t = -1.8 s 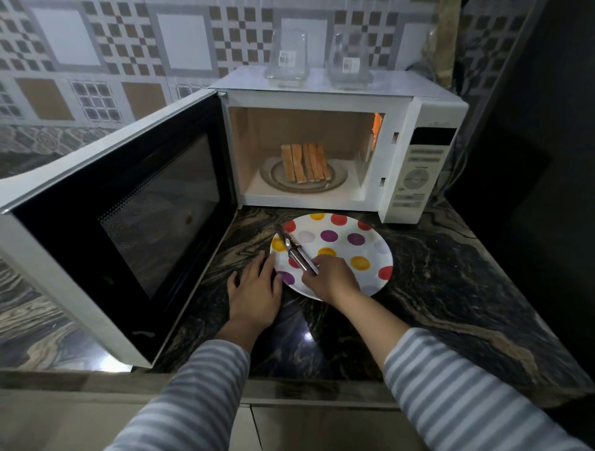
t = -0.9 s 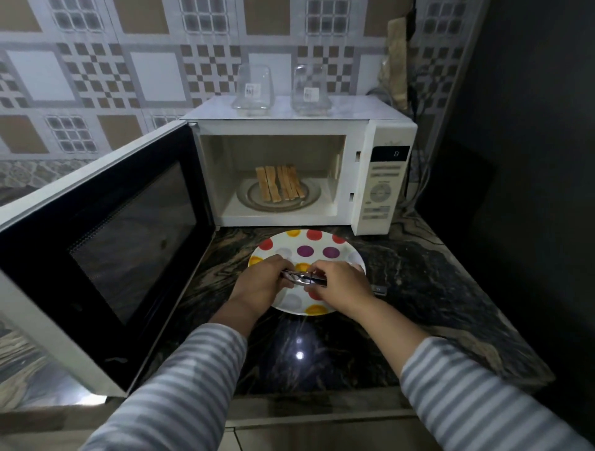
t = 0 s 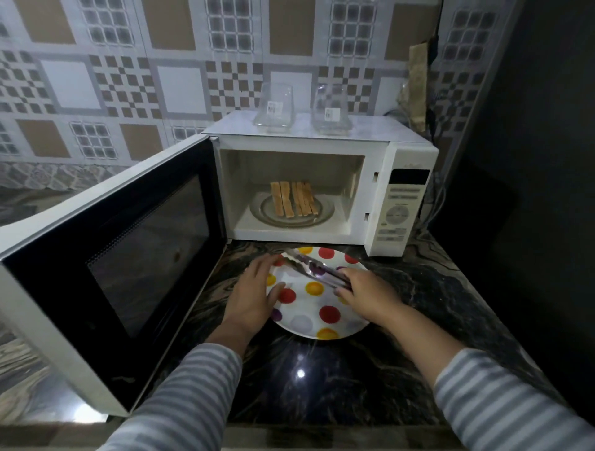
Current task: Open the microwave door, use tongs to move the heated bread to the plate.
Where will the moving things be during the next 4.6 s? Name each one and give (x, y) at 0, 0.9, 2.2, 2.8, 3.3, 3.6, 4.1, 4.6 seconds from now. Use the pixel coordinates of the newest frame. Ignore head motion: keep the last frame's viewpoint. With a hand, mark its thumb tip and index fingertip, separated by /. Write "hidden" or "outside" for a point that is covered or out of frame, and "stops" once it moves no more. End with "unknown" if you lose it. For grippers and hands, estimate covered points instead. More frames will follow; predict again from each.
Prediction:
metal tongs: (325, 274) (289, 210) (324, 302) (324, 222) (316, 211) (313, 210) (352, 249) (363, 296)
triangular bread sandwich: (282, 199) (279, 193) (311, 281) stops
triangular bread sandwich: (304, 198) (304, 198) (304, 198) (304, 198) (304, 196) (304, 196) (333, 227) (343, 272)
left hand: (284, 284)/(278, 257) (278, 290)/(266, 263) (281, 293)/(267, 269) (282, 293)/(268, 268) (280, 290)/(268, 263) (279, 292)/(268, 264) stops
right hand: (333, 288)/(336, 280) (281, 207)/(292, 204) (322, 310)/(331, 302) (317, 231)/(334, 229) (302, 211)/(315, 217) (301, 209)/(315, 216) (352, 255)/(353, 255) (358, 311)/(365, 292)

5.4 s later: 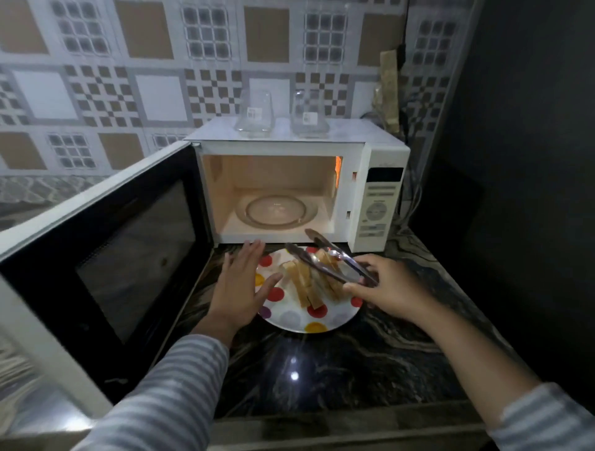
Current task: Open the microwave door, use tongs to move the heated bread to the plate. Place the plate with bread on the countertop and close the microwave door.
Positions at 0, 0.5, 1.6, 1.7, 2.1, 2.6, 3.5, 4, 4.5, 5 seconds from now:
metal tongs: (338, 263) (295, 293) (302, 292) (302, 293) (283, 303) (286, 309) (272, 354) outside outside outside
white polka-dot plate: (309, 288) (309, 288) (309, 288) (309, 288) (309, 288) (309, 288) (305, 326) outside outside outside
triangular bread sandwich: (302, 283) (302, 283) (302, 283) (302, 283) (302, 283) (302, 283) (294, 318) outside outside outside
triangular bread sandwich: (331, 272) (331, 272) (331, 272) (331, 272) (331, 272) (331, 272) (332, 319) outside hidden hidden
left hand: (282, 275)/(261, 241) (276, 305)/(273, 288) (277, 303)/(280, 294) (272, 301)/(274, 283) (270, 303)/(246, 282) (269, 301)/(247, 275) (251, 338)/(253, 312) outside outside outside
right hand: (341, 286)/(346, 264) (292, 303)/(292, 289) (311, 304)/(300, 273) (307, 301)/(305, 289) (281, 311)/(295, 309) (357, 272)/(359, 259) (366, 315)/(361, 296) outside/(362, 450) outside outside

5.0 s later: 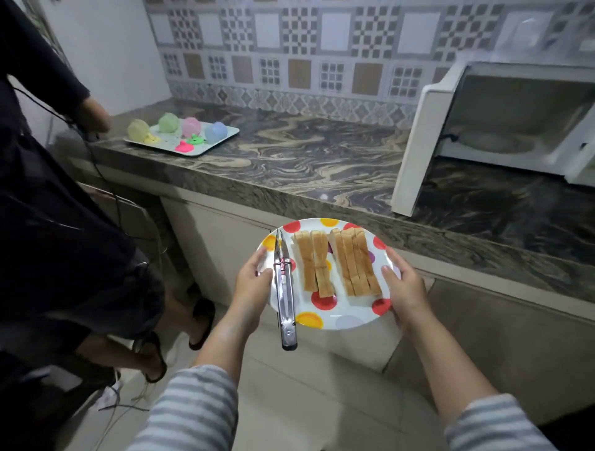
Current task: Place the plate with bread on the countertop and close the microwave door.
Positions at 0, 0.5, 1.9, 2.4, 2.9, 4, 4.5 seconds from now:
metal tongs: (284, 290) (284, 201) (304, 163) (304, 163) (304, 163) (304, 163) hidden
white polka-dot plate: (327, 272) (318, 193) (332, 172) stops
triangular bread sandwich: (313, 262) (306, 179) (322, 156) (322, 156) (322, 156) (322, 156) hidden
triangular bread sandwich: (354, 262) (335, 175) (343, 158) stops
microwave door: (430, 135) (430, 135) (430, 135) (430, 135) (430, 135) (469, 128) (508, 123)
left hand: (271, 272)/(264, 248) (276, 185)/(268, 172) (302, 158)/(303, 152) (307, 148)/(307, 138) (372, 146)/(369, 128) (517, 168)/(501, 121) (587, 161)/(569, 101)
right hand: (385, 265)/(384, 247) (360, 182)/(361, 169) (364, 170)/(371, 163) (358, 163)/(367, 150) (369, 115)/(367, 86) (517, 138)/(525, 99) outside

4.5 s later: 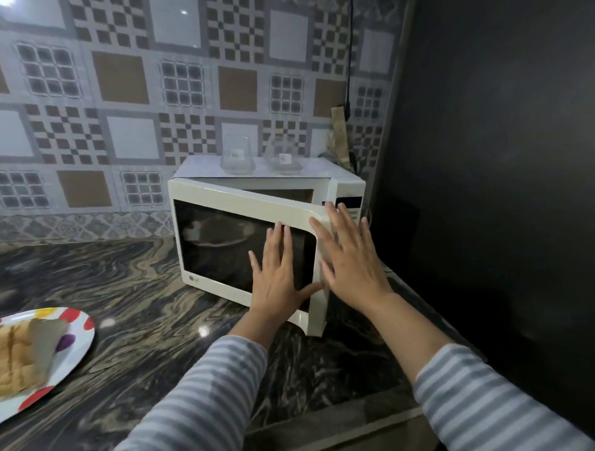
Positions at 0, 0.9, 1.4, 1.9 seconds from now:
microwave door: (244, 251) (253, 227) (260, 225) (260, 225)
left hand: (324, 283)/(284, 226) (334, 237)/(309, 193) (333, 235)/(308, 189) (333, 231)/(307, 188)
right hand: (325, 255)/(315, 214) (330, 208)/(333, 177) stops

